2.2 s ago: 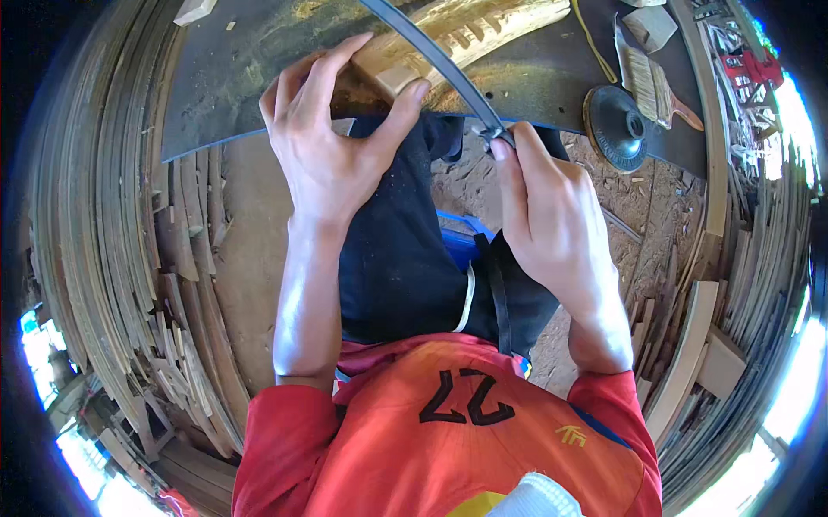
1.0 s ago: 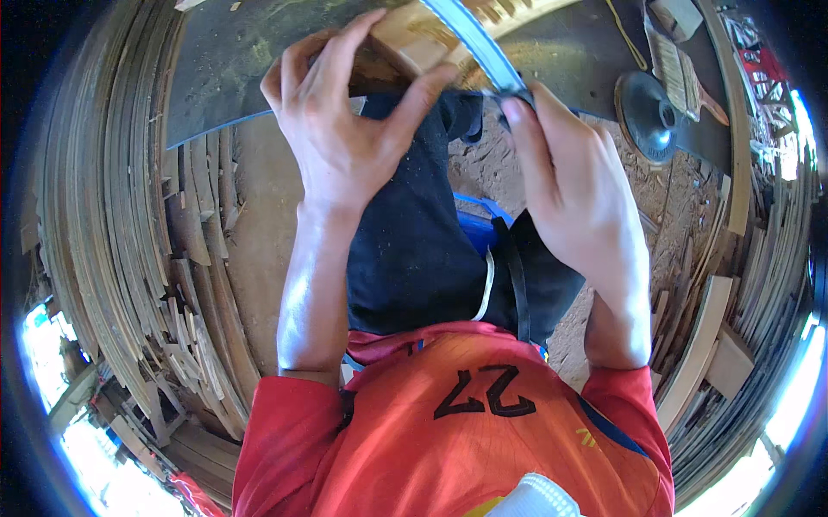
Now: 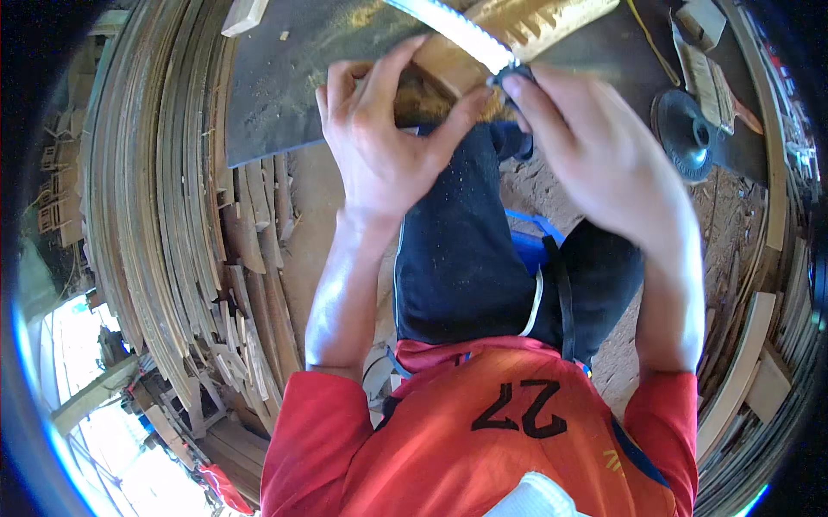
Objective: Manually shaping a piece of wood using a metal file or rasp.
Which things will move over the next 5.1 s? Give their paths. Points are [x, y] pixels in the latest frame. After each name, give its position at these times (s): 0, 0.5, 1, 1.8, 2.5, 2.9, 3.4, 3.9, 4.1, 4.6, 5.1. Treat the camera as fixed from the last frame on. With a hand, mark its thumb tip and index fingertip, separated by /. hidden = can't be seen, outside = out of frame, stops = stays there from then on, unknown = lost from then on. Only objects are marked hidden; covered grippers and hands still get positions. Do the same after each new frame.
metal rasp blade with black handle: [476, 43] [507, 74] [505, 49] [514, 52] [525, 78] [548, 52] [563, 95] [513, 53] [509, 51] [498, 50] [515, 66]
curved notched piece of wood: [515, 26] [525, 26] [535, 28] [553, 45] [544, 42] [548, 20] [556, 33] [550, 30] [550, 33] [551, 38] [552, 40]
left hand: [462, 100]/[425, 46] [471, 106]/[425, 50] [477, 106]/[435, 46] [485, 114]/[453, 46] [480, 106]/[443, 46] [475, 75]/[434, 36] [494, 97]/[454, 37] [485, 99]/[454, 36] [485, 99]/[458, 34] [488, 105]/[461, 36] [480, 106]/[453, 38]
right hand: [521, 125]/[513, 92] [555, 155]/[568, 157] [550, 146]/[557, 120] [548, 125]/[559, 115] [561, 171]/[574, 158] [597, 143]/[600, 157] [579, 206]/[584, 190] [551, 140]/[572, 151] [550, 138]/[570, 147] [535, 132]/[560, 147] [550, 144]/[571, 151]

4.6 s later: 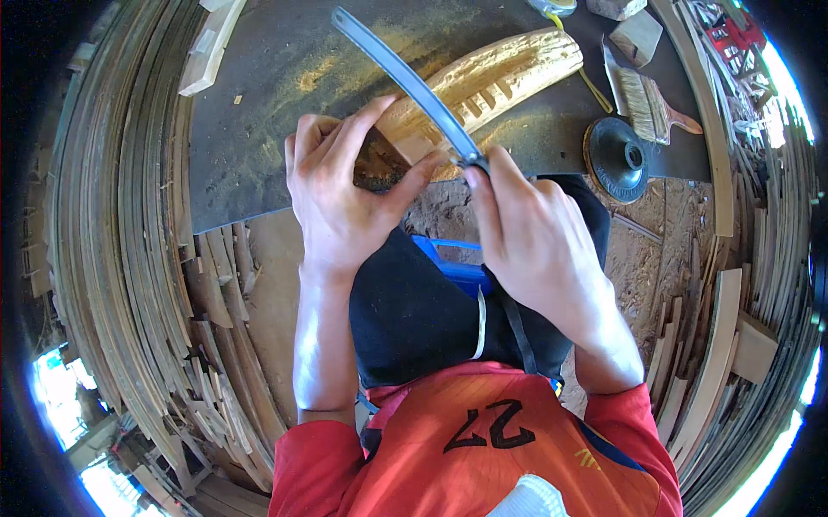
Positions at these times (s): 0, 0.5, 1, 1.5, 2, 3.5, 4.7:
metal rasp blade with black handle: [432, 106] [448, 120] [456, 132] [434, 97] [412, 99] [450, 107] [423, 106]
right hand: [470, 182]/[495, 191] [484, 193]/[505, 193] [493, 199]/[516, 202] [472, 169]/[495, 175] [460, 165]/[481, 168] [481, 177]/[504, 181] [473, 172]/[493, 168]

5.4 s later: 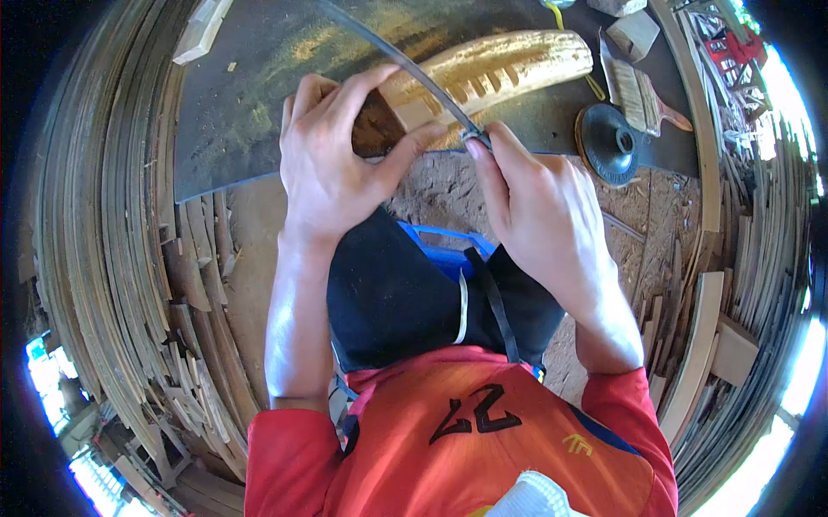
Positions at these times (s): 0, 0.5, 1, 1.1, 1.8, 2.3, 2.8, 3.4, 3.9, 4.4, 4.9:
metal rasp blade with black handle: [430, 85] [473, 109] [493, 121] [465, 103] [479, 121] [486, 118] [465, 98] [467, 99] [473, 96] [458, 100] [423, 80]
left hand: [435, 132]/[402, 71] [427, 129]/[404, 65] [429, 126]/[410, 66] [425, 126]/[406, 69] [423, 129]/[409, 70] [426, 132]/[411, 67] [412, 135]/[393, 59] [428, 121]/[394, 61] [434, 124]/[405, 60] [434, 129]/[404, 65] [422, 125]/[400, 67]
right hand: [478, 159]/[498, 158] [507, 189]/[516, 184] [512, 192]/[526, 202] [496, 171]/[512, 182] [501, 189]/[516, 196] [499, 177]/[514, 186] [487, 159]/[495, 156] [497, 174]/[506, 185] [499, 170]/[505, 183] [492, 168]/[504, 174] [471, 160]/[485, 161]

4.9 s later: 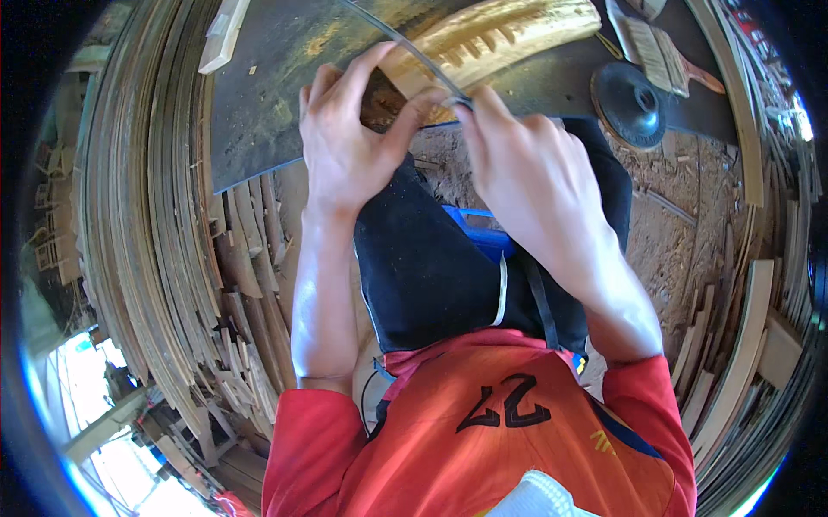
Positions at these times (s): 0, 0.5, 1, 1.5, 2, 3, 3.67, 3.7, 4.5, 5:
metal rasp blade with black handle: [422, 59] [425, 62] [489, 76] [456, 67] [455, 62] [479, 86] [450, 55] [446, 48] [475, 75] [437, 56]
right hand: [480, 131]/[497, 132] [480, 135]/[498, 137] [521, 160]/[535, 170] [489, 138]/[511, 155] [497, 138]/[516, 153] [510, 150]/[523, 168] [491, 127]/[504, 135] [490, 127]/[504, 136] [506, 164]/[502, 142] [467, 123]/[479, 140]

